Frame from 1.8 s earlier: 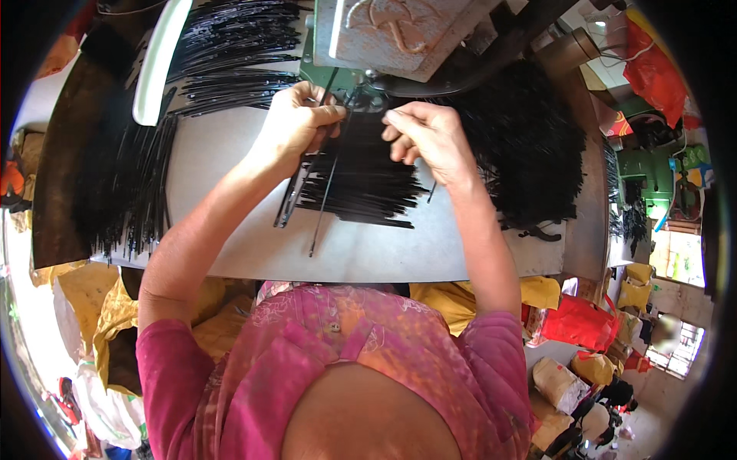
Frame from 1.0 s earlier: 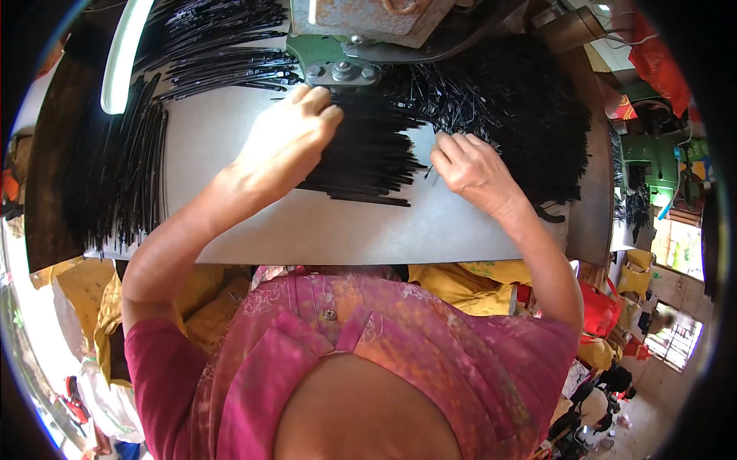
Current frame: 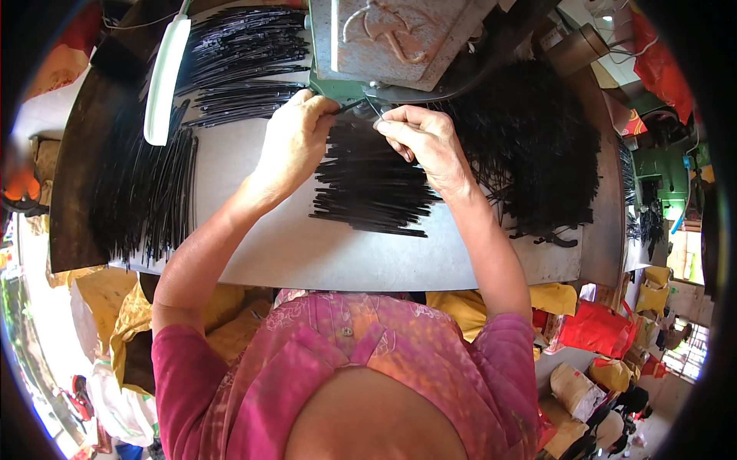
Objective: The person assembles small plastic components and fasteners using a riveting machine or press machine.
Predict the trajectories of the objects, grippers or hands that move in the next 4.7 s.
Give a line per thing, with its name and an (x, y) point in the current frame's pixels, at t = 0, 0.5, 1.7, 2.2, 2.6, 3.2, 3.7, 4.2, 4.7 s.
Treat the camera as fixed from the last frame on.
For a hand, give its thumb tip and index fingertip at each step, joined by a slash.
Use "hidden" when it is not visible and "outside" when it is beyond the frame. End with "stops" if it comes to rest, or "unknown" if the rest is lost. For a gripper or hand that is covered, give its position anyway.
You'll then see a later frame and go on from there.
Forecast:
short black metal strut: (327, 117) hidden (383, 141) (435, 113) (423, 112) (413, 111) stops
black folding umbrella rib assembly: hidden hidden hidden (284, 104) (280, 144) (302, 136) (289, 150) stops
right hand: (383, 126)/(382, 129) (384, 123)/(383, 122) (382, 119)/(379, 129) (426, 115)/(419, 115) (413, 113)/(407, 106) (404, 106)/(400, 98) stops

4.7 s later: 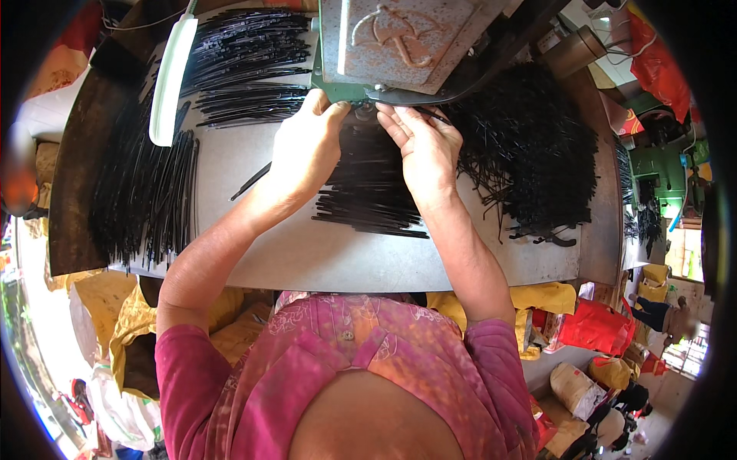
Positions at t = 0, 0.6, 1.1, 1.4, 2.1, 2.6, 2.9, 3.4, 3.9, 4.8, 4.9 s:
short black metal strut: (417, 110) (415, 110) (417, 109) (397, 141) hidden hidden hidden hidden hidden hidden hidden
black folding umbrella rib assembly: (290, 149) (289, 149) (283, 143) (309, 163) (383, 202) (459, 237) (465, 236) (467, 229) (470, 226) (463, 232) (464, 229)
left hand: (337, 121)/(349, 103) (333, 123)/(344, 106) (327, 129)/(333, 108) (325, 156)/(321, 166) (396, 199)/(390, 206) (460, 244)/(450, 248) (462, 246)/(454, 245) (465, 236)/(455, 237) (468, 230)/(460, 233) (465, 236)/(458, 238) (461, 237)/(450, 242)
right hand: (403, 106)/(401, 98) (405, 105)/(400, 99) (415, 105)/(410, 102) (401, 139)/(401, 144) (423, 162)/(416, 173) (512, 298)/(497, 296) (415, 296)/(409, 300) (393, 293)/(386, 294) (395, 290)/(388, 290) (429, 294)/(423, 295) (471, 322)/(462, 319)

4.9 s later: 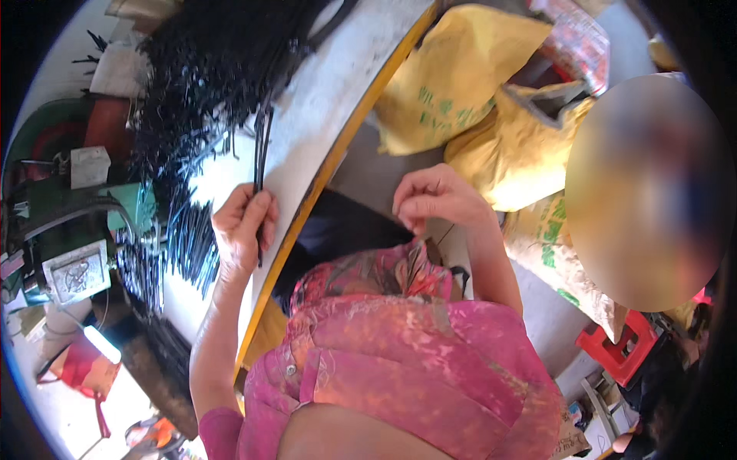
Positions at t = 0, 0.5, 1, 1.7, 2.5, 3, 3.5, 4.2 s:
black folding umbrella rib assembly: (258, 184) (224, 243) (167, 224) (158, 233) (157, 209) (177, 222) (197, 279) (186, 284)
left hand: (262, 192)/(270, 201) (228, 245)/(234, 256) (201, 289)/(190, 274) (151, 240)/(161, 235) (152, 216)/(160, 215) (160, 227)/(160, 228) (166, 254)/(169, 254) (165, 251)/(164, 247)
right hand: (406, 209)/(402, 213) (213, 207)/(225, 209) (162, 185)/(168, 189) (157, 178)/(161, 182) (203, 86)/(210, 74) (243, 51)/(241, 38) (224, 47)/(222, 45) (159, 225)/(169, 223)

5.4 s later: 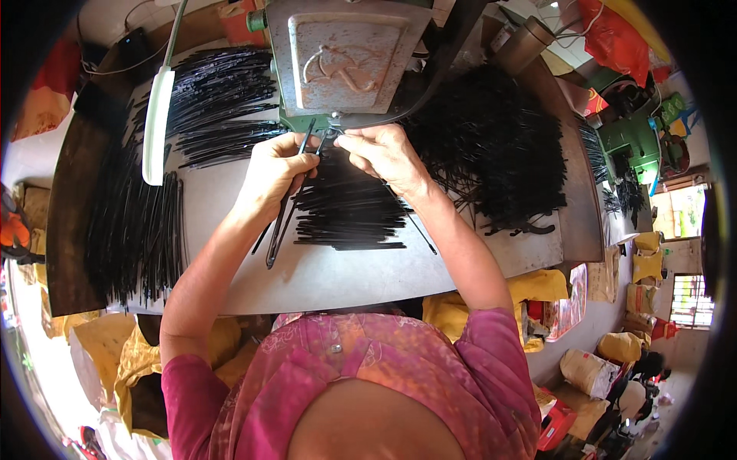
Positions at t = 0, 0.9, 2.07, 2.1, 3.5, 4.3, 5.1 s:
black folding umbrella rib assembly: (291, 193) (262, 203) (292, 202) (290, 203) (298, 226) (286, 221) (290, 226)
long thin black tipped rod: (394, 195) (354, 188) (355, 184) (352, 184) (305, 238) (294, 230) (296, 234)
left hand: (317, 156)/(320, 147) (292, 158)/(286, 166) (314, 167)/(309, 173) (317, 165)/(312, 172) (327, 210)/(321, 209) (315, 200)/(310, 201) (318, 201)/(313, 203)
right hand: (344, 138)/(337, 147) (320, 142)/(317, 151) (332, 138)/(325, 150) (336, 138)/(326, 147) (500, 147)/(500, 110) (457, 209)/(453, 190) (501, 129)/(499, 115)

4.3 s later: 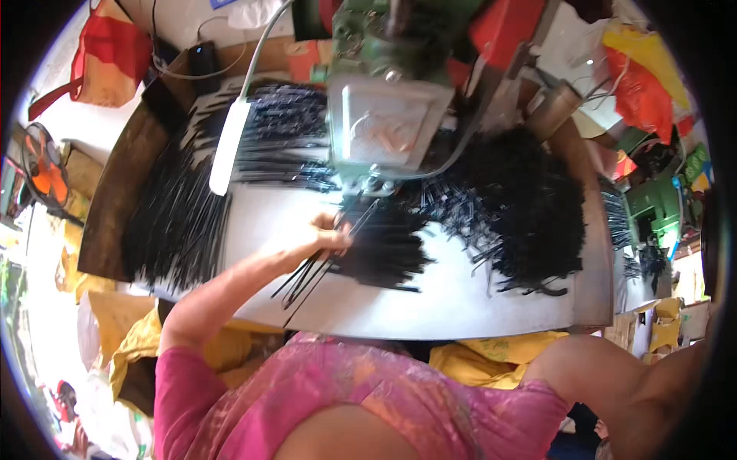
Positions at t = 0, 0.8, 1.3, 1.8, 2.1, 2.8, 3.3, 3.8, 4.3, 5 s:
black folding umbrella rib assembly: (322, 255) (325, 260) (343, 253) (336, 256) (327, 240) (340, 238) (337, 238) (339, 241) (225, 248) hidden
long thin black tipped rod: (327, 264) (328, 268) (342, 268) (337, 273) (332, 253) (359, 255) (370, 257) (359, 259) (229, 263) hidden
short thin black link rod: hidden hidden hidden hidden hidden hidden hidden hidden (445, 233) (433, 199)
left hand: (350, 242)/(345, 243) (353, 244)/(348, 244) (366, 234)/(359, 238) (359, 235)/(356, 235) (355, 221)/(349, 223) (363, 210)/(356, 216) (364, 211)/(359, 217) (362, 209)/(360, 216) (258, 201)/(255, 195) (364, 235)/(363, 229)
right hand: (463, 266)/(462, 250) (509, 200)/(509, 188) unknown

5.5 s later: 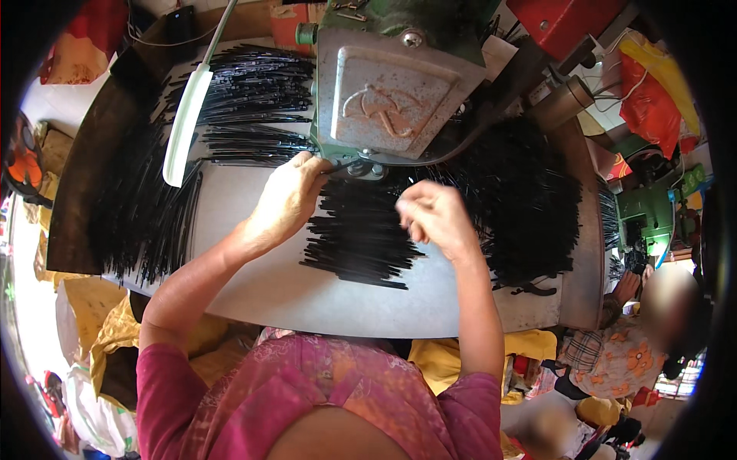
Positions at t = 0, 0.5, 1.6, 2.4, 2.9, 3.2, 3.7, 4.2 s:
short black metal strut: (325, 172) (322, 173) (367, 165) (426, 224) (394, 208) (383, 204) stops
short thin black link rod: (405, 214) (378, 184) (390, 168) hidden hidden hidden hidden hidden
long black umbrella rib: hidden hidden hidden (276, 153) (276, 189) (287, 194) (295, 191) (285, 185)
left hand: (322, 177)/(326, 166) (328, 175)/(331, 167) (326, 186)/(333, 174) (301, 172)/(307, 162) (319, 173)/(327, 156) (332, 176)/(335, 159) (341, 175)/(342, 163) (329, 176)/(331, 165)
right hand: (402, 204)/(402, 208) (380, 176)/(378, 180) (389, 167)/(388, 160) (412, 211)/(417, 215) (384, 179)/(385, 195) (376, 174)/(375, 191) stops

